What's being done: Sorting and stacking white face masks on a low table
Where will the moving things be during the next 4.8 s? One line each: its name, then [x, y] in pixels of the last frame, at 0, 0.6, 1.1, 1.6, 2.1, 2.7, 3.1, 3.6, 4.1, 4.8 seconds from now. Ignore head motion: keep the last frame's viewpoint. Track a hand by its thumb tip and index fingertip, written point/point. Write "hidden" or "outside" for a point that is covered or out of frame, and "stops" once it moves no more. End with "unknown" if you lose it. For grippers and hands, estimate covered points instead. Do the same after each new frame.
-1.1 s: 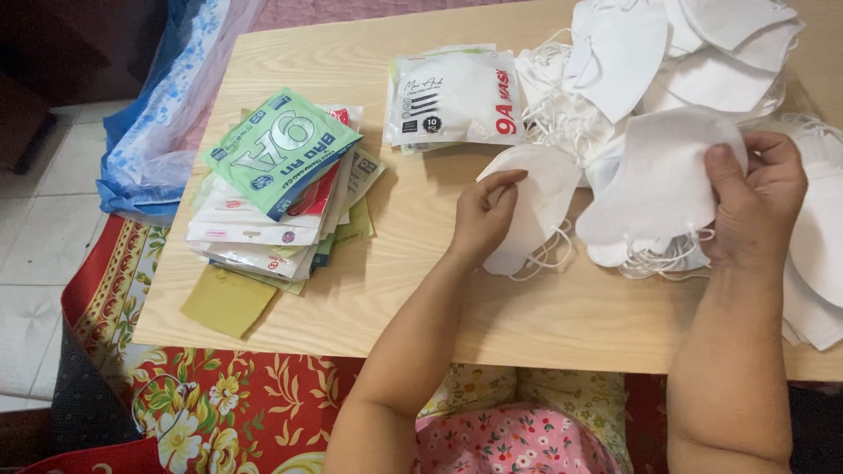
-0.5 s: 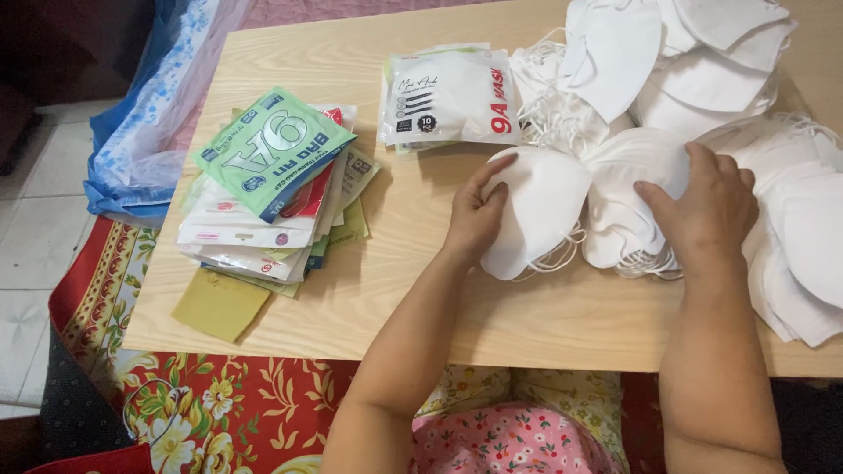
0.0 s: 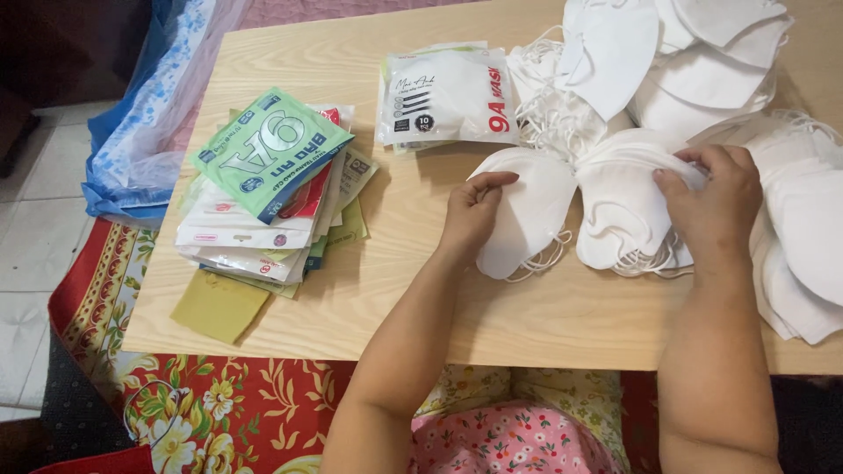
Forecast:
white face mask: [632, 200] [631, 201] [533, 229] [529, 223] hidden hidden hidden hidden hidden hidden
white face mask: hidden hidden [617, 204] [632, 203] [538, 225] [535, 224] [531, 210] hidden hidden hidden
white face mask: hidden hidden hidden hidden [652, 171] [630, 195] [642, 206] [542, 223] hidden hidden
white face mask: hidden hidden hidden hidden hidden hidden hidden [656, 168] [580, 209] [532, 217]
small stack of white face masks: [527, 213] [527, 213] [527, 213] [527, 213] [527, 213] [532, 229] [526, 224] [533, 233] [510, 233] [529, 225]
left hand: [496, 190]/[515, 179] [494, 194]/[513, 181] [511, 194]/[516, 185] [494, 199]/[517, 187] [527, 188]/[521, 184] [512, 188]/[513, 184] [498, 177]/[501, 170] [497, 171]/[501, 154] [500, 180]/[511, 154] [497, 195]/[517, 181]
right hand: [661, 175]/[681, 157] [654, 172]/[663, 167] [604, 175]/[624, 158] [661, 173]/[681, 163] [563, 187]/[579, 176] [663, 174]/[685, 157] [681, 162]/[703, 134] [583, 176]/[581, 165] [624, 160]/[626, 152] [643, 191]/[658, 184]

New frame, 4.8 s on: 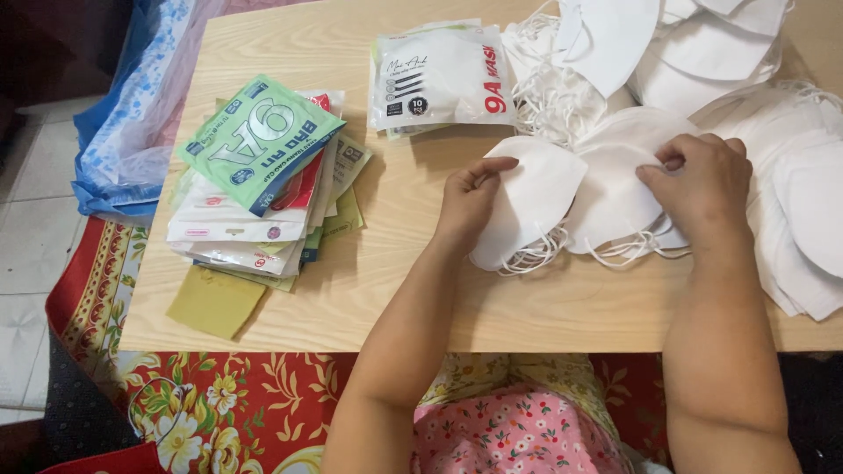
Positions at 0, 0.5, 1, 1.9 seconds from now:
white face mask: [616, 194] [558, 198] [453, 162] [532, 186]
small stack of white face masks: [526, 205] [509, 213] [450, 166] [529, 194]
left hand: [493, 179]/[514, 164] [512, 156]/[520, 156] [439, 149]/[426, 114] [500, 173]/[505, 155]
right hand: [642, 170]/[657, 162] [606, 154]/[620, 145] [617, 180]/[645, 160] [626, 166]/[665, 133]

